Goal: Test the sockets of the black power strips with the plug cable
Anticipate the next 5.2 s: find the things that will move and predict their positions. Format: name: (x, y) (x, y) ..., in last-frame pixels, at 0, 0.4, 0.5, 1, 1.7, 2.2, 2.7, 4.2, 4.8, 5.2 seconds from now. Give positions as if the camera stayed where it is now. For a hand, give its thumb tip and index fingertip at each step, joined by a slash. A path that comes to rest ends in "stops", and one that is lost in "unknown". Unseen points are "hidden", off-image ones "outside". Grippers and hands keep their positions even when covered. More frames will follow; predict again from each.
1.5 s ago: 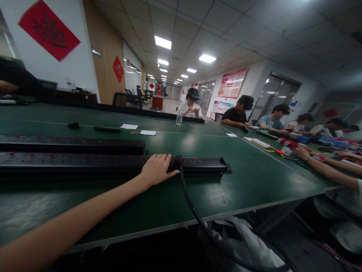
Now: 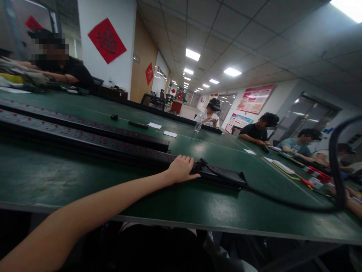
left hand: (200, 175)/(192, 162) (200, 174)/(192, 162) (200, 174)/(193, 162) (200, 175)/(193, 161) (198, 176)/(194, 156) (197, 175)/(193, 159) (198, 173)/(194, 158) (194, 167)/(194, 159) (197, 170)/(194, 159) (197, 169)/(194, 159)

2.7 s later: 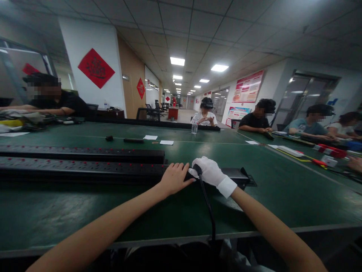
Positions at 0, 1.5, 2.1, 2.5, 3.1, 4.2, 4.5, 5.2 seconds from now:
black plug cable: (207, 199) (207, 201) (208, 201) (208, 202) (208, 202) (208, 199) (224, 200) (240, 191)
long black power strip: (117, 171) (117, 171) (117, 171) (117, 171) (117, 171) (118, 170) (122, 170) (126, 170)
left hand: (195, 180)/(190, 164) (190, 174)/(190, 165) (193, 176)/(190, 166) (193, 175)/(190, 165) (191, 176)/(190, 165) (191, 178)/(188, 165) stops
right hand: (192, 169)/(195, 166) (192, 175)/(194, 167) (192, 181)/(194, 167) (191, 179)/(194, 167) (191, 175)/(195, 167) (194, 166)/(199, 167) (207, 166)/(211, 167) (214, 154)/(213, 157)

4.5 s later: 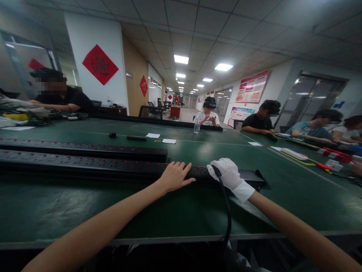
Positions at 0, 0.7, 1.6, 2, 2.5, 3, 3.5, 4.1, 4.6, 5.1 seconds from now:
black plug cable: (227, 201) (244, 193) (226, 199) stops
left hand: (195, 179)/(192, 164) (196, 179)/(195, 165) (199, 180)/(199, 165) stops
right hand: (211, 166)/(214, 168) (219, 155)/(217, 157) (207, 165)/(207, 165) (207, 166)/(207, 165) (206, 169)/(206, 166) (206, 170)/(206, 166) (206, 170)/(203, 165) stops

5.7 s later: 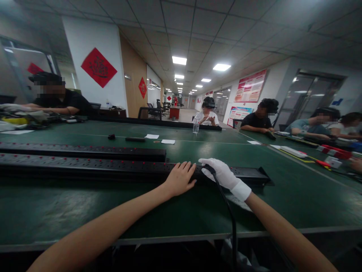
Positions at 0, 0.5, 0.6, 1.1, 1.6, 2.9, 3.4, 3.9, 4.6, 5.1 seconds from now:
black plug cable: (226, 199) (225, 198) (225, 198) (225, 200) (225, 198) (215, 199) (214, 197) (214, 197) (214, 198) (215, 201)
right hand: (206, 169)/(201, 161) (205, 169)/(200, 160) (205, 169)/(200, 160) (206, 169)/(200, 160) (205, 168)/(204, 162) (195, 162)/(197, 163) stops

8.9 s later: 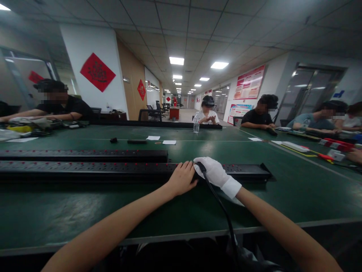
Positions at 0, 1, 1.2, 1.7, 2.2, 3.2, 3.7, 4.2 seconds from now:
black plug cable: (218, 198) (216, 199) (217, 198) (217, 199) (217, 198) (221, 197) (220, 190) (225, 185)
left hand: (196, 180)/(196, 167) (197, 180)/(197, 167) (197, 180)/(197, 166) (196, 180)/(196, 167) (196, 180)/(196, 166) (193, 179)/(189, 163) stops
right hand: (197, 166)/(195, 161) (197, 167)/(195, 161) (197, 166)/(195, 161) (197, 166)/(195, 161) (197, 166)/(195, 161) (196, 166)/(196, 158) (196, 163)/(197, 155) (203, 153)/(202, 146)

